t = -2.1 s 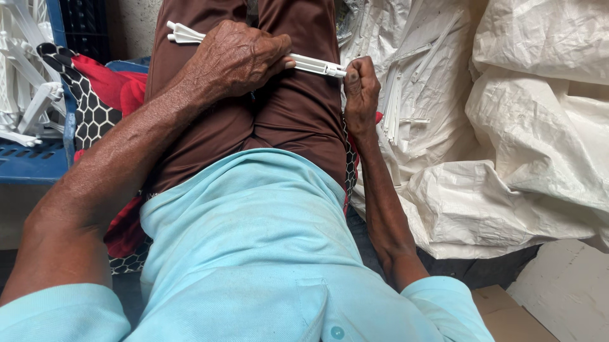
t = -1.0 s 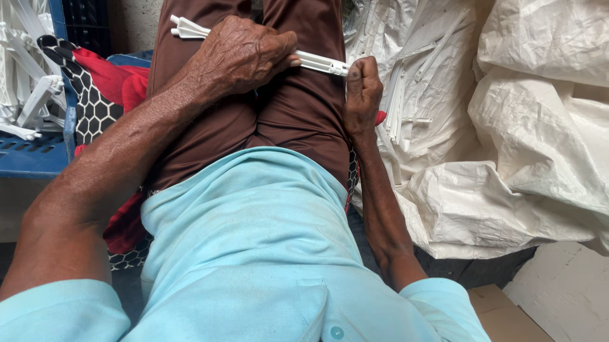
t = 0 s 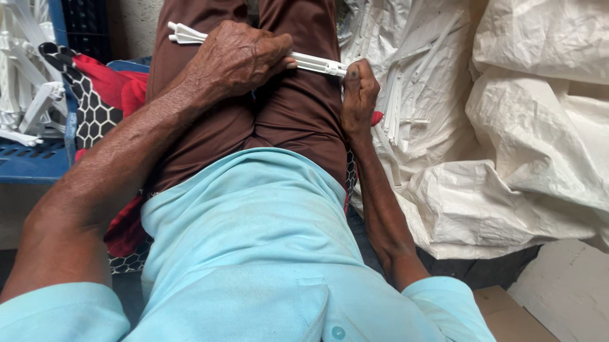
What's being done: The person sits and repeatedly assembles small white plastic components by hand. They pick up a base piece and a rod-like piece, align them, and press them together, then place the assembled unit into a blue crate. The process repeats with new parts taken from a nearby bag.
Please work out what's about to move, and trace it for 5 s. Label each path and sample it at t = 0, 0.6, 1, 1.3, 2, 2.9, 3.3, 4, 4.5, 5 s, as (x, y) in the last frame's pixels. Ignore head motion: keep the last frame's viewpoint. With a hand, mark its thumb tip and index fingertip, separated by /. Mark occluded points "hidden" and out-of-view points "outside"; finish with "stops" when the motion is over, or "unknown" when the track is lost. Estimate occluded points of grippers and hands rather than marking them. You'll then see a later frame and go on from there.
left hand: (298, 61)/(272, 54) (296, 62)/(272, 53) (295, 61)/(271, 54) (296, 63)/(273, 52) (296, 64)/(274, 52) (302, 60)/(281, 50) (301, 54)/(280, 45) unknown
right hand: (355, 64)/(350, 81) (352, 61)/(349, 88) (345, 60)/(347, 79) (349, 59)/(348, 89) (347, 58)/(346, 88) (352, 59)/(351, 87) (362, 66)/(356, 86) (442, 138)/(436, 144) (395, 102)/(394, 105) (403, 69)/(404, 78)

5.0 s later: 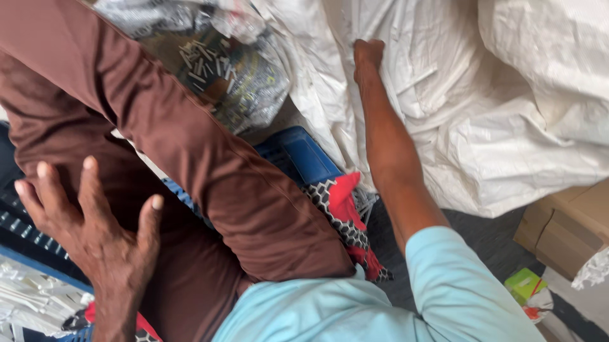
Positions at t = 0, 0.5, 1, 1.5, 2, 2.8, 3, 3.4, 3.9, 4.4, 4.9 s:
long white plastic channel piece: hidden hidden outside (190, 195) (257, 299) (212, 324) (203, 314) (205, 321) (199, 311) (200, 309) (201, 306)
long white plastic channel piece: hidden hidden outside (206, 168) (233, 323) (192, 335) (184, 325) (180, 335) (175, 322) stops
small white plastic rod: hidden hidden hidden hidden hidden (316, 263) (309, 253) (303, 270) (290, 273) (288, 266) (283, 246)
left hand: (157, 200)/(94, 170) (142, 190)/(84, 159) (136, 199)/(71, 172) (240, 281)/(219, 275) (231, 333)/(213, 318) (221, 324)/(206, 323) (221, 312)/(202, 311) (224, 319)/(208, 314) (222, 307)/(198, 305) stops
right hand: (353, 38)/(361, 46) (358, 14)/(367, 8) (368, 9)/(371, 16) (242, 267)/(236, 263) (283, 304)/(267, 260) (319, 262)/(312, 248) (312, 253)/(308, 241) (311, 272)/(311, 263) (298, 275)/(298, 268) (290, 267)/(294, 260) (288, 249)/(292, 240)

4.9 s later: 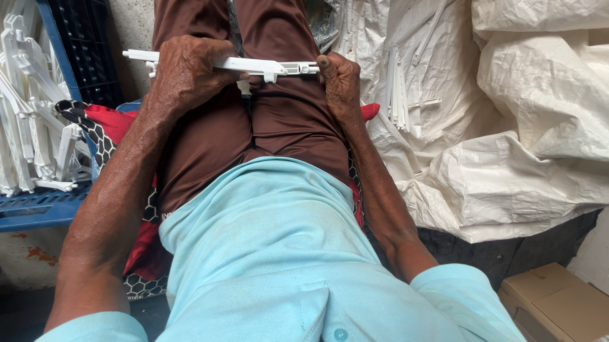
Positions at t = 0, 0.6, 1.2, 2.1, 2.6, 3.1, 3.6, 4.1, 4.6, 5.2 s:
right hand: (324, 59)/(322, 77) (327, 61)/(322, 75) (323, 59)/(318, 72) (320, 64)/(320, 78) (316, 66)/(317, 82) (319, 65)/(320, 80) (317, 71)/(320, 83) (320, 71)/(323, 82) (320, 74)/(321, 80) (322, 78)/(325, 79)

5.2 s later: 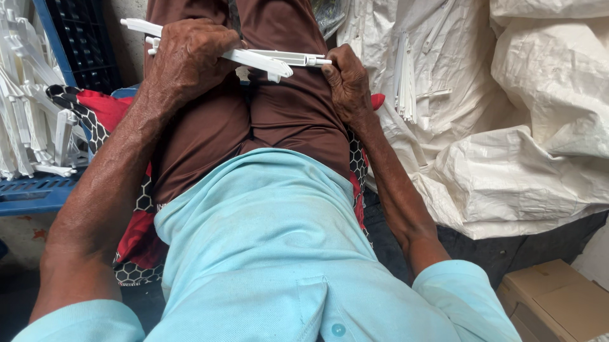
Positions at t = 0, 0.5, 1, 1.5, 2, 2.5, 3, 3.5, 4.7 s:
right hand: (327, 66)/(330, 68) (326, 63)/(330, 71) (329, 62)/(330, 72) (327, 55)/(334, 77) (325, 55)/(334, 81) (329, 64)/(332, 62) (333, 53)/(332, 70) stops

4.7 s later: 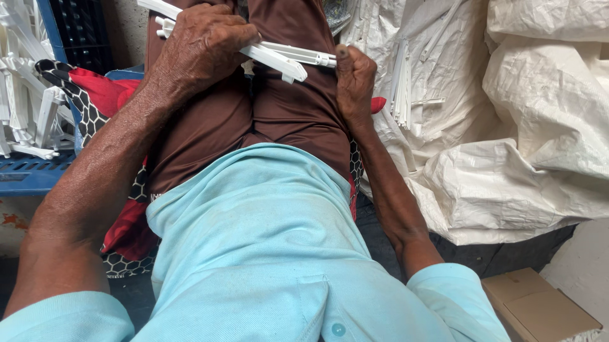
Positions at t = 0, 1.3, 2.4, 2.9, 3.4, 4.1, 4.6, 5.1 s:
long white plastic channel piece: (245, 45) (243, 44) (240, 43) (147, 22) hidden hidden hidden hidden
long white plastic channel piece: (222, 37) (221, 36) (225, 39) (116, 42) outside outside outside outside
left hand: (250, 49)/(246, 42) (249, 46)/(246, 43) (246, 46)/(244, 44) (143, 27)/(132, 22) unknown
right hand: (342, 50)/(342, 72) (330, 57)/(337, 74) (334, 50)/(341, 80) (373, 64)/(369, 73) (387, 42)/(383, 48) outside outside outside

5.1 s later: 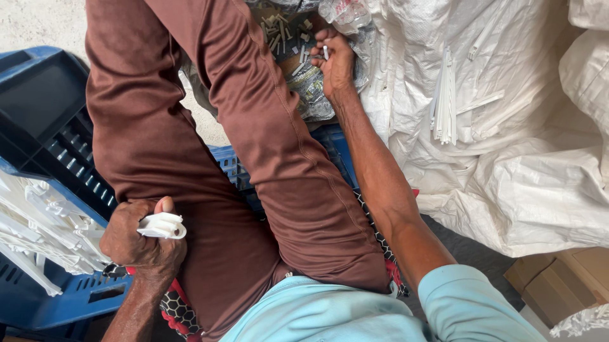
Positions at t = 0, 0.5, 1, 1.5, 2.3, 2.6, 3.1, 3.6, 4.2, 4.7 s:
long white plastic channel piece: (159, 227) (163, 233) (170, 228) (238, 341) (263, 317) (266, 322) (270, 308) (271, 300) (269, 288) (266, 289)
small white plastic rod: (325, 52) (315, 63) (305, 75) (360, 258) (338, 297) (338, 295) (351, 294) (353, 271) (350, 265) (349, 259)
left hand: (172, 195)/(150, 207) (175, 196)/(153, 208) (183, 233)/(164, 215) (257, 330)/(246, 328) (288, 313)/(272, 305) (295, 319)/(279, 306) (300, 305)/(282, 294) (306, 296)/(286, 285) (307, 284)/(286, 277) (308, 286)/(285, 278)
right hand: (321, 41)/(320, 37) (308, 55)/(320, 38) (307, 76)/(306, 70) (368, 259)/(373, 250) (343, 296)/(349, 297) (343, 297)/(348, 290) (359, 303)/(358, 287) (359, 282)/(358, 265) (356, 274)/(355, 260) (357, 265)/(358, 256)

